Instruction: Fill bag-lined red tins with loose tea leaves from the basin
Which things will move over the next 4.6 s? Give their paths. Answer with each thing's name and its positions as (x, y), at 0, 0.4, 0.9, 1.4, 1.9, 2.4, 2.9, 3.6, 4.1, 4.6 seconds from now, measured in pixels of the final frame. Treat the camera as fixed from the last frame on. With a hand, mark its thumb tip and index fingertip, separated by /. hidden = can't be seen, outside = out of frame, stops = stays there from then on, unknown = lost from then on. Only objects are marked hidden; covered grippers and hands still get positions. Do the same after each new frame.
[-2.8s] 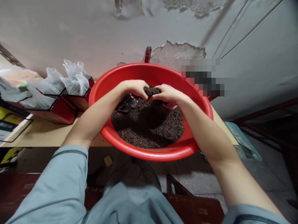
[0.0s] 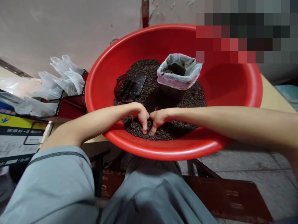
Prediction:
left hand: (144, 136)/(145, 132) (141, 108)/(144, 106) (181, 35)/(180, 27) (189, 39)/(191, 19) (153, 81)/(158, 76) (147, 129)/(149, 115) (144, 135)/(150, 124) (139, 129)/(141, 125) (153, 74)/(157, 66) (177, 50)/(183, 32)
right hand: (150, 136)/(147, 124) (145, 108)/(147, 105) (174, 27)/(178, 29) (184, 15)/(185, 22) (149, 74)/(146, 74) (148, 116)/(147, 111) unknown

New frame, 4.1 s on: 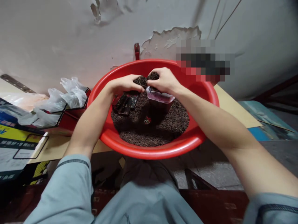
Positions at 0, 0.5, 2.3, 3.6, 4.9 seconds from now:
bag-lined red tin: (160, 102) (160, 102) (160, 102) (160, 102) (158, 96)
left hand: (143, 92)/(146, 86) (160, 77)/(163, 66) (135, 141)/(137, 137) (153, 79)/(159, 68) (133, 92)/(137, 88)
right hand: (146, 82)/(146, 79) (159, 62)/(159, 67) (142, 144)/(138, 135) (159, 68)/(159, 68) (150, 94)/(152, 80)

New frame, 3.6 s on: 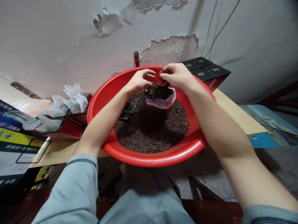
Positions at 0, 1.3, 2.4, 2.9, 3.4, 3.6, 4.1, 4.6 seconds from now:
bag-lined red tin: (159, 103) (156, 102) (153, 103) (147, 105) (152, 105) (137, 114) (134, 121) (134, 117)
left hand: (151, 86)/(157, 75) (132, 98)/(136, 94) (132, 102)/(138, 98) (138, 102)/(142, 98) (134, 103)/(139, 99) stops
right hand: (156, 75)/(157, 75) (149, 100)/(151, 86) (154, 91)/(153, 89) (145, 104)/(142, 95) (151, 107)/(152, 86) (141, 119)/(136, 98) (136, 126)/(131, 105) (134, 126)/(131, 106)

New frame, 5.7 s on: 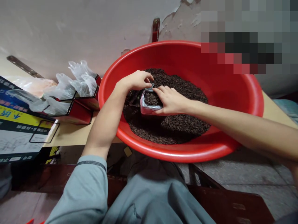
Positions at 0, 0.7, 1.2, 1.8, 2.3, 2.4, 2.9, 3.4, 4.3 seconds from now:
left hand: (150, 87)/(153, 82) (146, 89)/(153, 82) (145, 87)/(153, 80) (144, 86)/(153, 81) (145, 87)/(153, 82) (146, 87)/(153, 82) (146, 88)/(153, 83) (146, 88)/(153, 83) (156, 87)/(150, 89)
right hand: (150, 114)/(149, 91) (152, 114)/(151, 93) (152, 114)/(151, 94) (151, 116)/(150, 95) (151, 116)/(150, 95) (151, 116)/(150, 95) (152, 116)/(150, 96) (150, 116)/(149, 93) (165, 106)/(170, 99)

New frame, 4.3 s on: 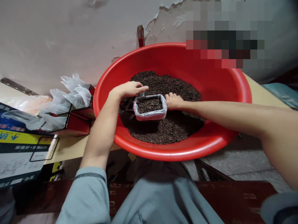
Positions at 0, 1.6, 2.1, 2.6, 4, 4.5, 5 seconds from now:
left hand: (148, 90)/(143, 92) (142, 89)/(142, 90) (145, 104)/(149, 104) (142, 105)/(145, 105) (139, 81)/(145, 81) (139, 84)/(146, 84) (138, 84)/(144, 83)
right hand: (161, 106)/(165, 99) (156, 77)/(155, 76) unknown

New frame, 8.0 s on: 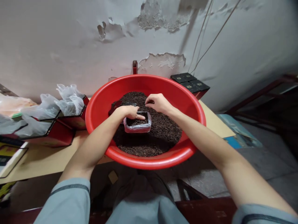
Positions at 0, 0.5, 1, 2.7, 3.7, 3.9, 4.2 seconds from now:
left hand: (144, 119)/(139, 111) (137, 108)/(136, 105) (139, 124)/(137, 115) (133, 122)/(134, 108) (142, 122)/(140, 106) (145, 122)/(143, 106) (138, 114)/(135, 99)
right hand: (147, 106)/(145, 107) (146, 105)/(143, 102) (156, 123)/(154, 121) unknown

